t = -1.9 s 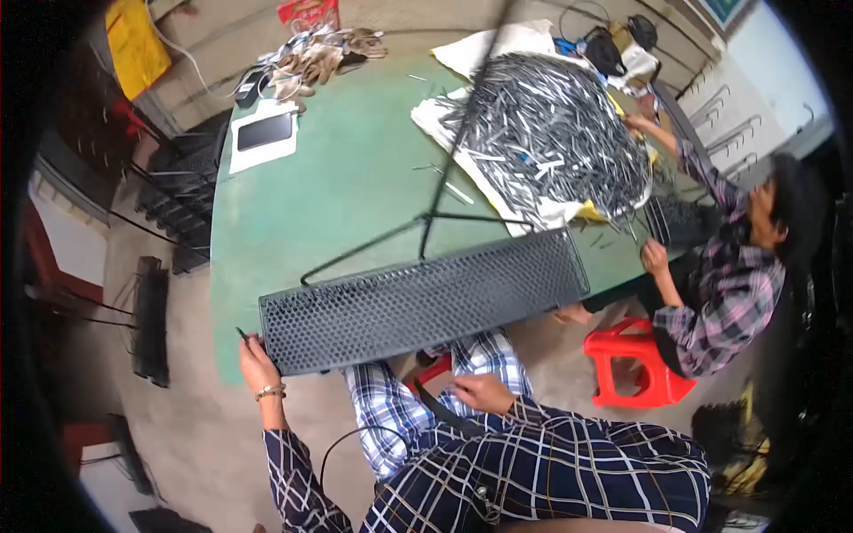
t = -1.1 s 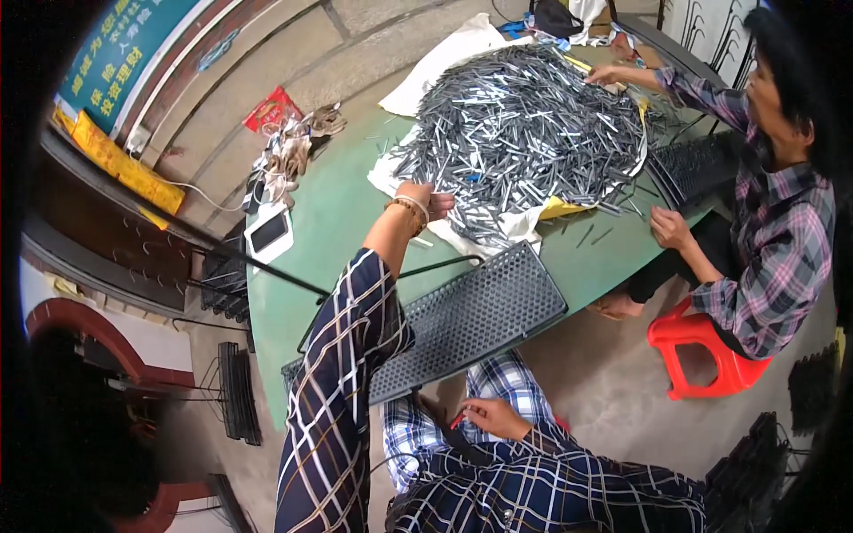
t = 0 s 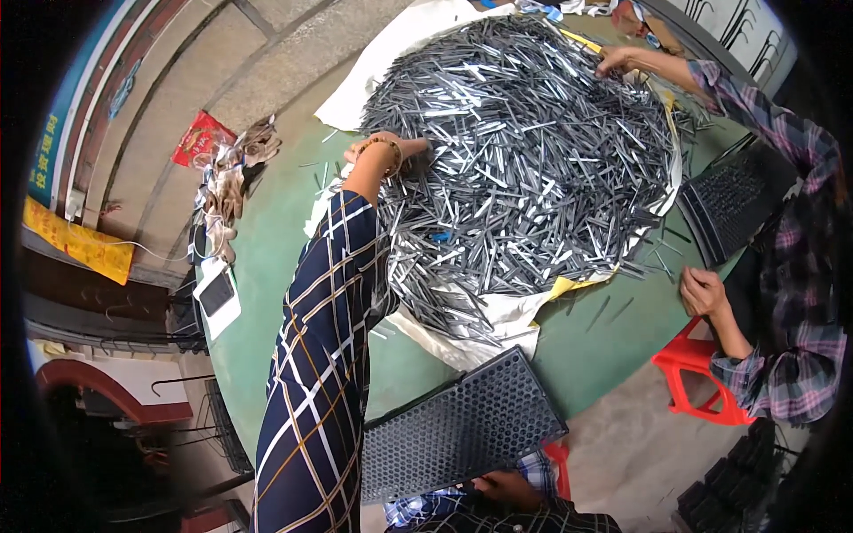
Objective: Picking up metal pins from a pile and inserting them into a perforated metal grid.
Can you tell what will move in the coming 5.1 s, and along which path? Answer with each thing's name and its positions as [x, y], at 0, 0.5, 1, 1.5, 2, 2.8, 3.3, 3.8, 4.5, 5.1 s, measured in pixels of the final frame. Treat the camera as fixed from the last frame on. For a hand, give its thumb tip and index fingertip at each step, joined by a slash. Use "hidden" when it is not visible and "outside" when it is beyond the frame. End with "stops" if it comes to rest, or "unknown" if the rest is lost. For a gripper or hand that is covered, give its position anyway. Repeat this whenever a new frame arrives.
bundle of metal pins: hidden hidden [412, 146] hidden hidden [388, 166] [389, 188] [419, 192] [426, 197] [426, 202]
left hand: [425, 142]/[378, 145] [408, 151]/[380, 150] [417, 168]/[406, 166] [457, 199]/[407, 173] [380, 183]/[350, 179] [402, 190]/[376, 186] [390, 162]/[395, 168] [425, 161]/[426, 172] stops
right hand: [475, 485]/[472, 482] [474, 486]/[474, 481] [474, 479]/[475, 478] [476, 476]/[470, 468] [459, 486]/[452, 478] [474, 476]/[470, 470] [478, 472]/[474, 467] [480, 471]/[474, 464] [478, 469]/[474, 462] [528, 474]/[519, 467]

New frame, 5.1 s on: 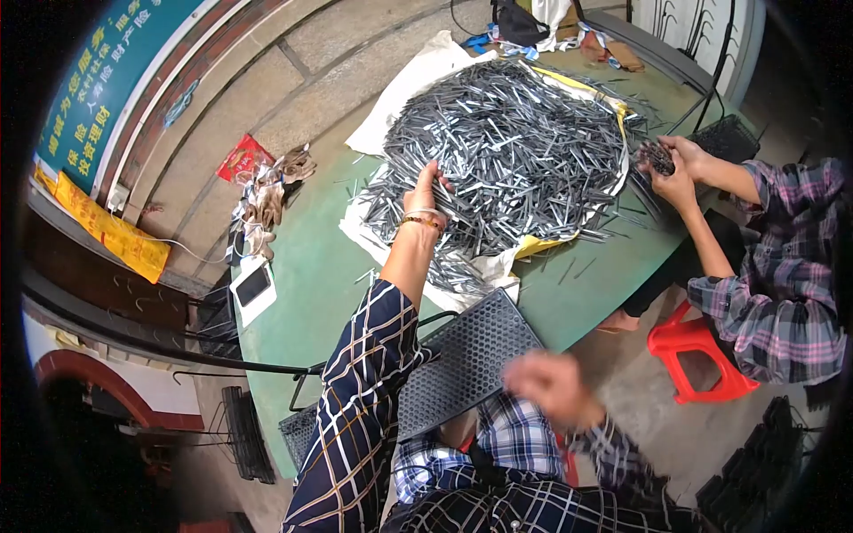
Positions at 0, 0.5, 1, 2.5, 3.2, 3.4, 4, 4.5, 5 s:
bundle of metal pins: [432, 189] [435, 202] [450, 193] [465, 261] [440, 300] [441, 351] [375, 464] [371, 472] [376, 462]
left hand: [434, 160]/[433, 170] [443, 178]/[448, 187] [468, 178]/[463, 181] [482, 261]/[487, 264] [473, 306]/[459, 293] [473, 354]/[453, 333] [387, 464]/[391, 457] [385, 478]/[389, 473] [391, 474]/[393, 465]
right hand: [516, 382]/[507, 375] [460, 197]/[454, 193] [489, 188]/[468, 182] [457, 201]/[435, 222] [483, 276]/[446, 278] [466, 312]/[432, 316] [373, 432]/[371, 427] [352, 453]/[354, 445] [359, 437]/[363, 436]

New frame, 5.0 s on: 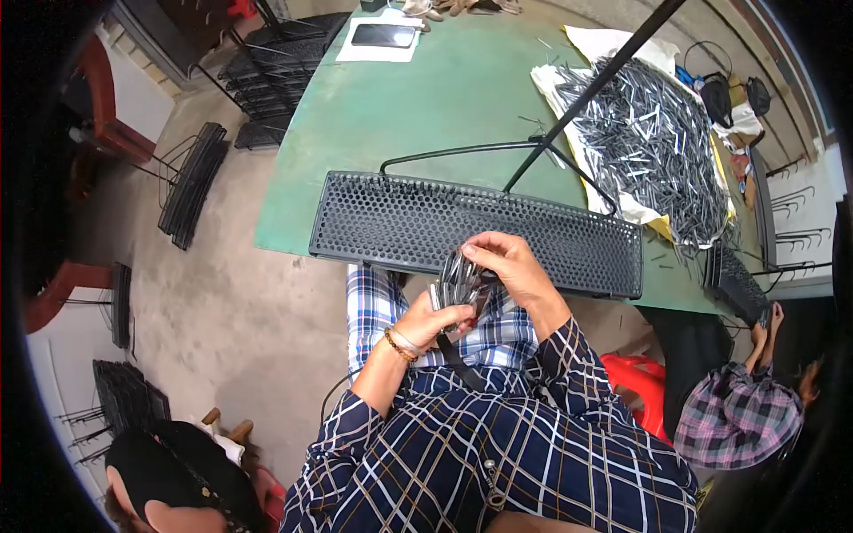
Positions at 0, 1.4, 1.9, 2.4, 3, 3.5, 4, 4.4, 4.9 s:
bundle of metal pins: [457, 288] [438, 288] [431, 284] [434, 281] [439, 278] [443, 282] [447, 276] [459, 280] [455, 280]
metal pin: hidden [472, 257] [472, 257] [463, 273] [473, 186] [476, 185] hidden hidden hidden
metal pin: hidden hidden hidden hidden hidden hidden hidden [456, 253] [486, 206]
left hand: [472, 311]/[475, 302] [453, 300]/[460, 300] [448, 298]/[454, 291] [451, 291]/[456, 288] [459, 292]/[462, 292] [460, 299]/[463, 300] [464, 302]/[465, 300] [472, 306]/[474, 300] [472, 301]/[476, 297]
right hand: [468, 249]/[463, 250] [471, 183]/[469, 176] [478, 226]/[473, 211] [477, 282]/[474, 268] [479, 183]/[484, 174] [479, 185]/[484, 179] [460, 221]/[458, 216] [463, 240]/[459, 246] [504, 185]/[501, 192]

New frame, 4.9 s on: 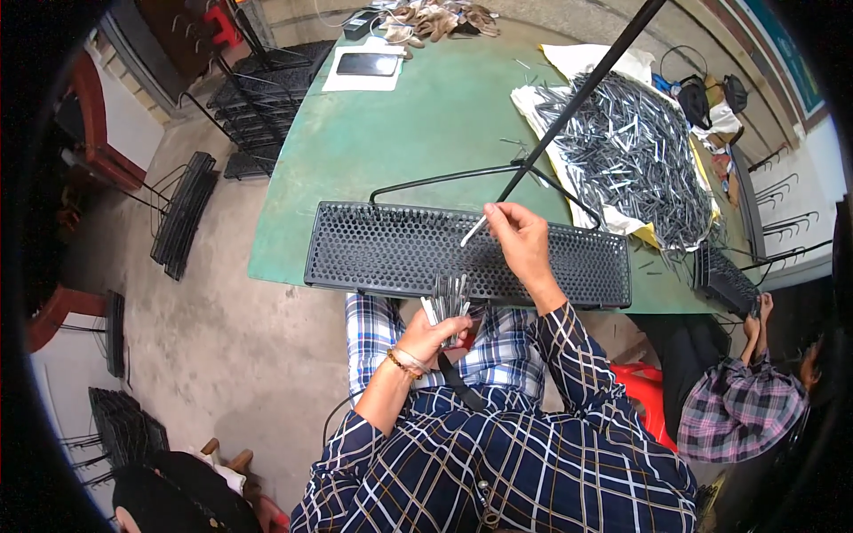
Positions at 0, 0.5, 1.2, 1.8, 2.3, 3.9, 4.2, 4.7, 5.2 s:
metal pin: [473, 231] [470, 215] [465, 213] hidden hidden hidden hidden hidden hidden
metal pin: hidden hidden hidden hidden hidden hidden [463, 289] [461, 209] hidden
right hand: [490, 208]/[487, 216] [476, 207]/[479, 205] [472, 211]/[474, 206] [469, 215]/[471, 211] [468, 258]/[468, 264] [471, 251]/[472, 248] [465, 277]/[464, 282] [464, 209]/[467, 200] [465, 239]/[466, 236]

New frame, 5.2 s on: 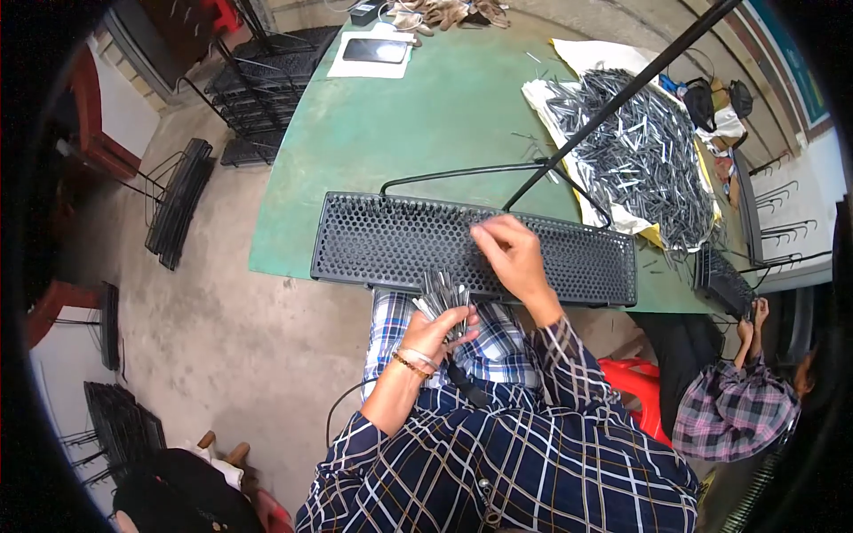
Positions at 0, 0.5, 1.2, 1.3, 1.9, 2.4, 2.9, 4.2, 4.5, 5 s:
bundle of metal pins: [444, 300] [442, 294] [439, 295] [441, 296] [440, 296] [439, 294] [438, 291] [445, 295] [458, 291] [404, 283]
pair of metal pins: hidden [470, 294] [477, 270] [480, 244] [488, 218] [466, 286] [468, 282] hidden hidden hidden
left hand: [466, 311]/[468, 306] [464, 302]/[466, 292] [463, 304]/[464, 296] [465, 306]/[465, 299] [464, 304]/[463, 299] [465, 306]/[463, 292] [462, 297]/[462, 291] [469, 306]/[468, 304] [478, 305]/[478, 303] [429, 293]/[428, 287]
right hand: [480, 235]/[480, 231] [474, 279]/[471, 279] [485, 255]/[480, 251] [491, 232]/[487, 229] [501, 204]/[495, 200] [469, 275]/[465, 274] [474, 274]/[468, 267] [479, 209]/[479, 199] [484, 213]/[484, 205] [433, 243]/[427, 236]

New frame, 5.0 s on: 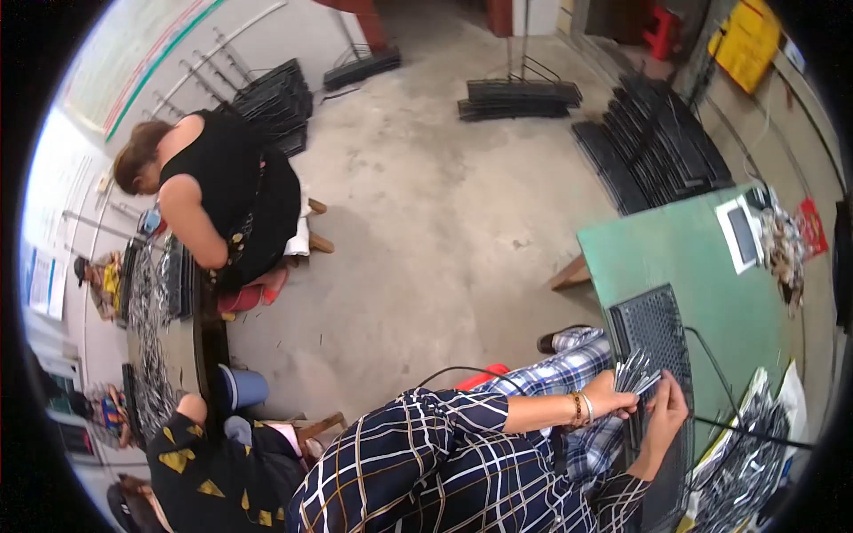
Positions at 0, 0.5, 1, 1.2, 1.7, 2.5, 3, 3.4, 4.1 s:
bundle of metal pins: [634, 377] [603, 342] [573, 329] [557, 322] [537, 322] [473, 320] [468, 318] [466, 324] [451, 318]
pair of metal pins: hidden hidden [613, 331] [618, 278] [501, 240] [245, 367] [259, 361] [265, 385] [162, 417]
left hand: [637, 400]/[638, 395] [613, 366]/[613, 364] [590, 346]/[590, 342] [579, 340]/[577, 336] [559, 341]/[556, 339] [496, 326]/[497, 322] [492, 326]/[493, 326] [487, 328]/[490, 329] [478, 318]/[478, 323]
right hand: [666, 382]/[665, 373] [627, 342]/[626, 336] [628, 314]/[625, 312] [638, 267]/[633, 260] [518, 218]/[511, 204] [243, 352]/[234, 339] [256, 350]/[251, 340] [257, 378]/[255, 367] [160, 411]/[137, 393]

